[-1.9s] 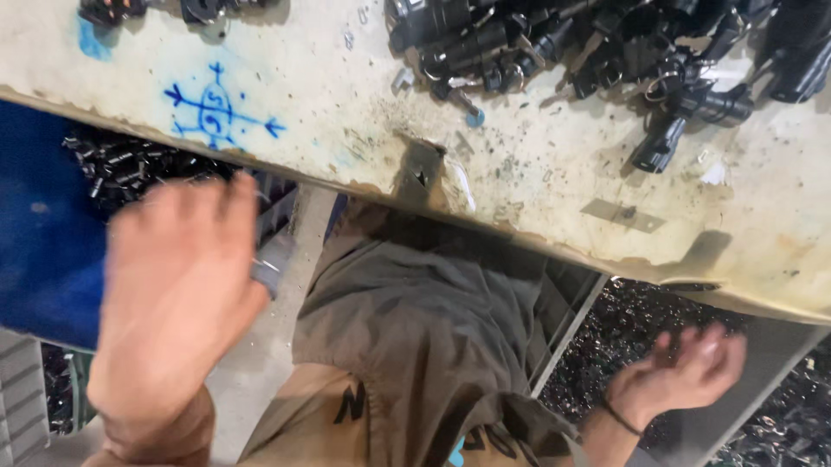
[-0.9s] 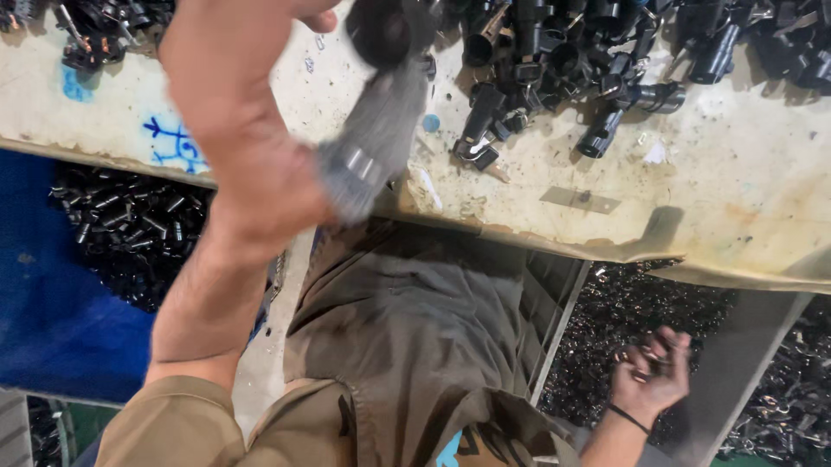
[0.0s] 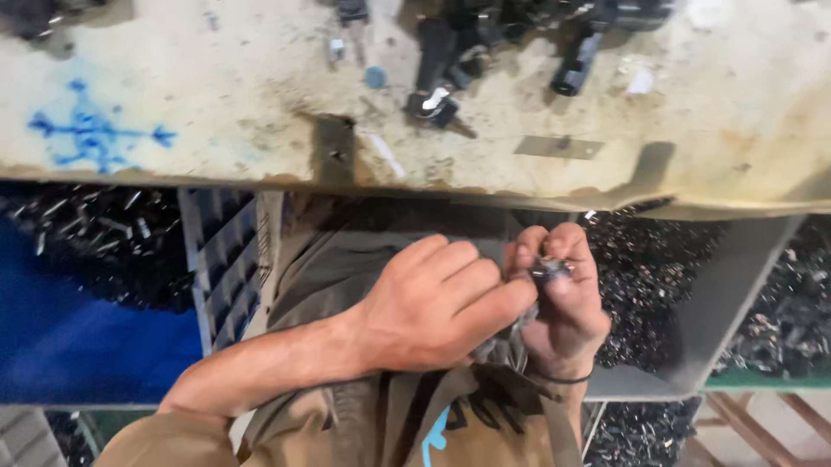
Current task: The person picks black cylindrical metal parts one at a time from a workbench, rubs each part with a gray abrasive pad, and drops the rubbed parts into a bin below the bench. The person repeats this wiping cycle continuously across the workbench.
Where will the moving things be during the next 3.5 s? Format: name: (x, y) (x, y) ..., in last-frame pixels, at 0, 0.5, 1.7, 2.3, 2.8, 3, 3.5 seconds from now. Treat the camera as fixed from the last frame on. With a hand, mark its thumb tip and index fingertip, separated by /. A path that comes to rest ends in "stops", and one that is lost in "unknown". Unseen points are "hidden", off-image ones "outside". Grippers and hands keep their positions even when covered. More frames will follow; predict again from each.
black cylindrical lock housing: (435, 56) (435, 56) (435, 56) (404, 35) (481, 321) (455, 298) hidden
handful of small black switch inserts: (551, 270) (535, 268) (556, 251) (517, 268) (523, 276) (513, 273) hidden
left hand: (498, 318)/(518, 288) (492, 314)/(484, 276) (267, 301)/(258, 193) (406, 79)/(382, 33) (485, 315)/(480, 273) (484, 314)/(473, 267) (452, 358)/(522, 226)
right hand: (568, 286)/(562, 260) (538, 284)/(540, 244) (565, 248)/(551, 211) (541, 275)/(541, 245) (566, 282)/(554, 265) (536, 295)/(545, 265) (475, 315)/(492, 290)

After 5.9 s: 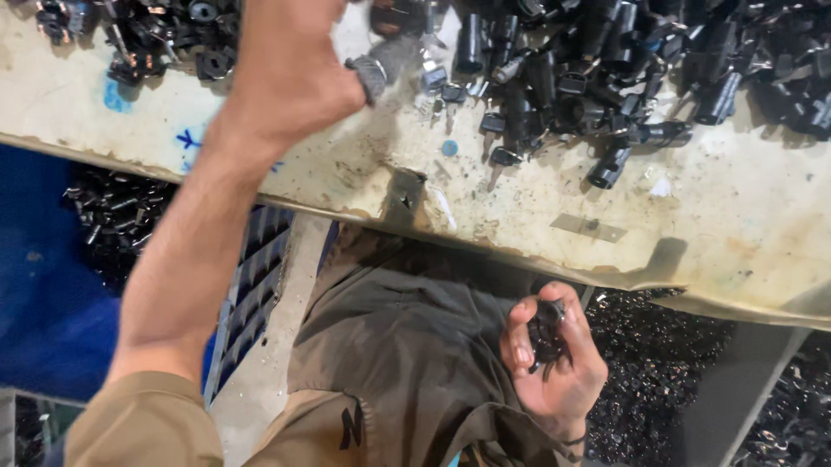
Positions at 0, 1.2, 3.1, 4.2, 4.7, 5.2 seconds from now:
handful of small black switch inserts: (547, 330) (551, 337) (561, 288) (555, 289) (541, 317) (557, 316)
left hand: (403, 56)/(385, 21) (428, 29)/(439, 6) (312, 32)/(333, 40) (248, 247)/(225, 162) unknown
right hand: (571, 314)/(551, 293) (589, 322)/(565, 291) (585, 303)/(571, 279) (575, 284)/(567, 243) (550, 336)/(552, 289) (587, 321)/(567, 291)

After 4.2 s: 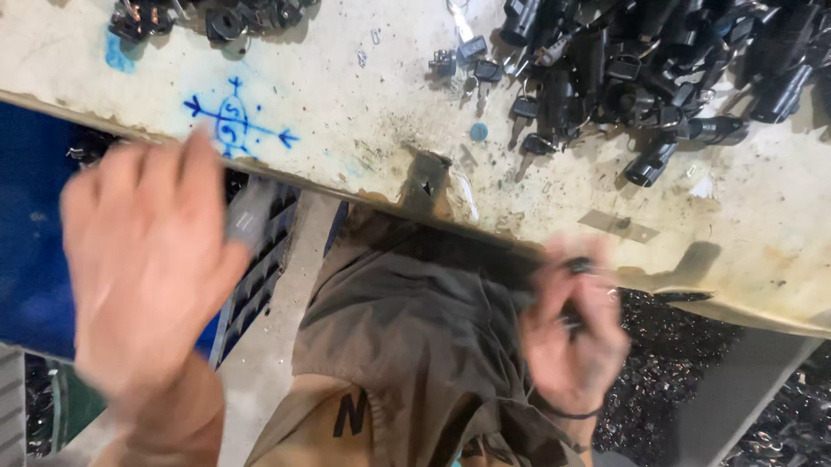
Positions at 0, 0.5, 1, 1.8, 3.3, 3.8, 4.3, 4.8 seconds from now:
black cylindrical lock housing: hidden hidden hidden hidden hidden (469, 249) (529, 337) hidden
handful of small black switch inserts: (575, 288) (560, 317) (577, 316) hidden (565, 313) (569, 314) (567, 347) (662, 313)
right hand: (598, 284)/(593, 241) (567, 336)/(574, 289) (608, 324)/(590, 291) (532, 321)/(541, 307) (592, 311)/(571, 287) (593, 327)/(596, 299) (606, 353)/(607, 341) (656, 320)/(660, 316)

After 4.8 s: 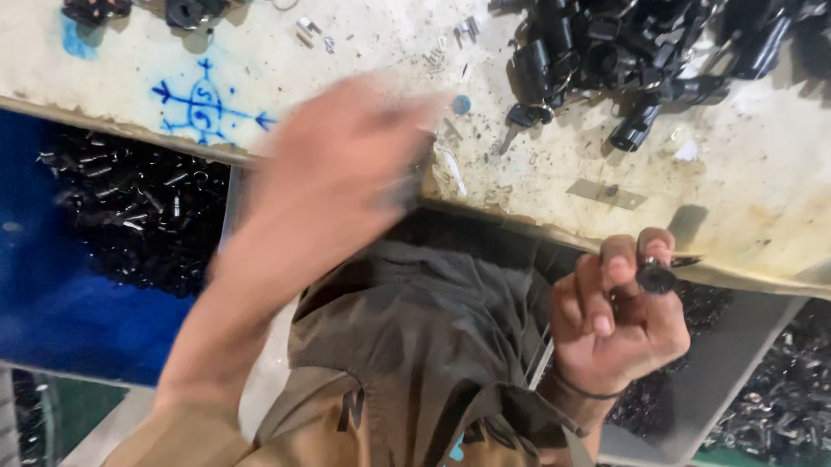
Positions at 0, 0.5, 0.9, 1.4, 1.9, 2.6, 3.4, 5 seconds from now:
black cylindrical lock housing: (532, 71) (457, 143) (496, 288) hidden hidden hidden hidden hidden
black cylindrical lock housing: hidden (527, 49) (527, 49) (527, 49) (527, 49) (425, 199) hidden hidden
handful of small black switch inserts: (654, 278) (595, 290) (592, 316) (599, 282) (606, 253) (602, 268) hidden (606, 338)
left hand: (384, 174)/(412, 117) (461, 168)/(466, 136) (514, 341)/(523, 298) (498, 351)/(559, 241) (252, 265)/(220, 157) (478, 259)/(472, 203) (510, 369)/(604, 239) unknown
right hand: (648, 285)/(652, 280) (617, 281)/(606, 281) (630, 318)/(628, 305) (512, 326)/(527, 306) (643, 262)/(616, 233) (616, 284)/(613, 256) (533, 316)/(549, 312) (635, 330)/(632, 313)

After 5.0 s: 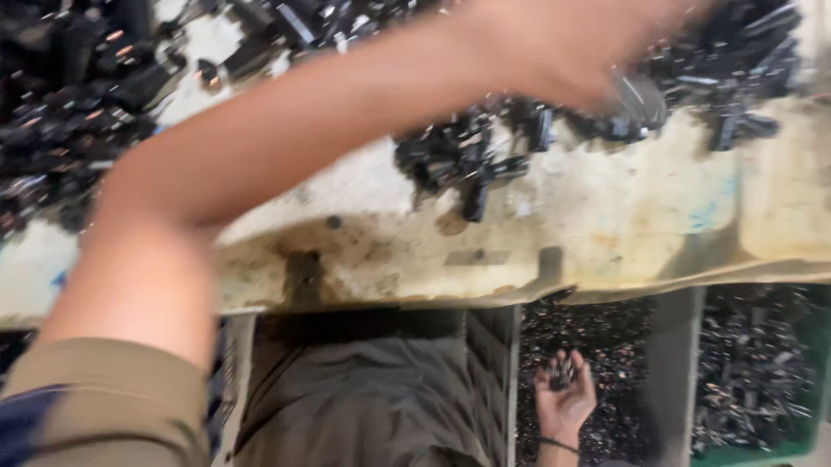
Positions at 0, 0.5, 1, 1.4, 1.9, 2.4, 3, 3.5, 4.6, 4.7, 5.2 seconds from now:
black cylindrical lock housing: hidden hidden hidden hidden hidden (337, 218) (337, 218) (337, 218) (393, 355) (403, 365) (408, 370)
handful of small black switch inserts: (561, 374) (575, 386) (583, 361) (556, 380) (528, 376) (504, 371) (492, 348) (484, 332) (464, 350) (463, 385) hidden
right hand: (582, 358)/(575, 342) (602, 377)/(603, 355) (610, 353)/(620, 338) (583, 367)/(592, 353) (548, 354)/(540, 333) (526, 373)/(539, 355) (442, 391)/(445, 369) (495, 299)/(473, 288) (465, 352)/(480, 336) (425, 366)/(444, 351) (427, 362)/(435, 354)

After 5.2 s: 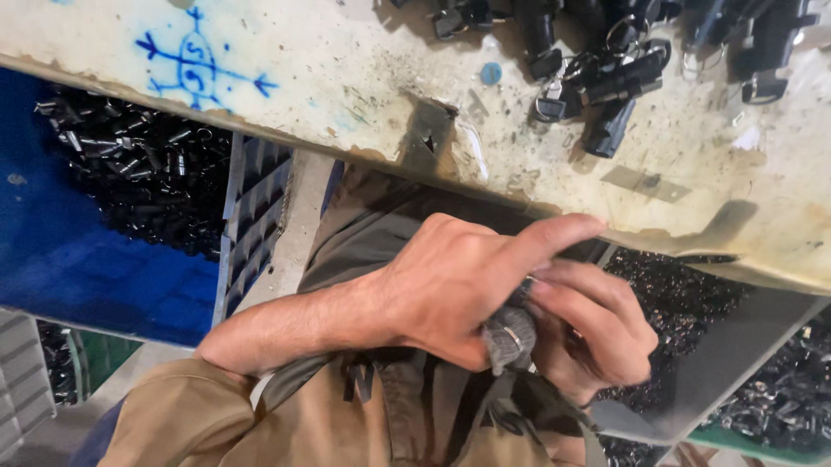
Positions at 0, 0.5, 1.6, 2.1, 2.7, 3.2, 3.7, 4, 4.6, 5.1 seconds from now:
black cylindrical lock housing: (522, 291) (480, 267) hidden hidden hidden hidden hidden hidden hidden hidden
black cylindrical lock housing: hidden hidden hidden hidden hidden outside outside outside outside (470, 259)
handful of small black switch inserts: hidden hidden (584, 291) (591, 287) (600, 282) (574, 305) (559, 295) (550, 289) (529, 267) (587, 296)
left hand: (512, 332)/(585, 209) (421, 311)/(508, 197) (522, 300)/(526, 227) (459, 313)/(533, 214) outside (510, 334)/(533, 258) (427, 331)/(521, 225) (221, 227)/(204, 132) (444, 23)/outside (508, 263)/(499, 230)
right hand: (532, 283)/(554, 282) (514, 292)/(518, 279) (580, 299)/(615, 280) (509, 298)/(514, 277) (619, 287)/(597, 241) (564, 309)/(593, 295) (508, 308)/(507, 278) (596, 241)/(558, 239) (558, 247)/(526, 227) (620, 301)/(607, 278)

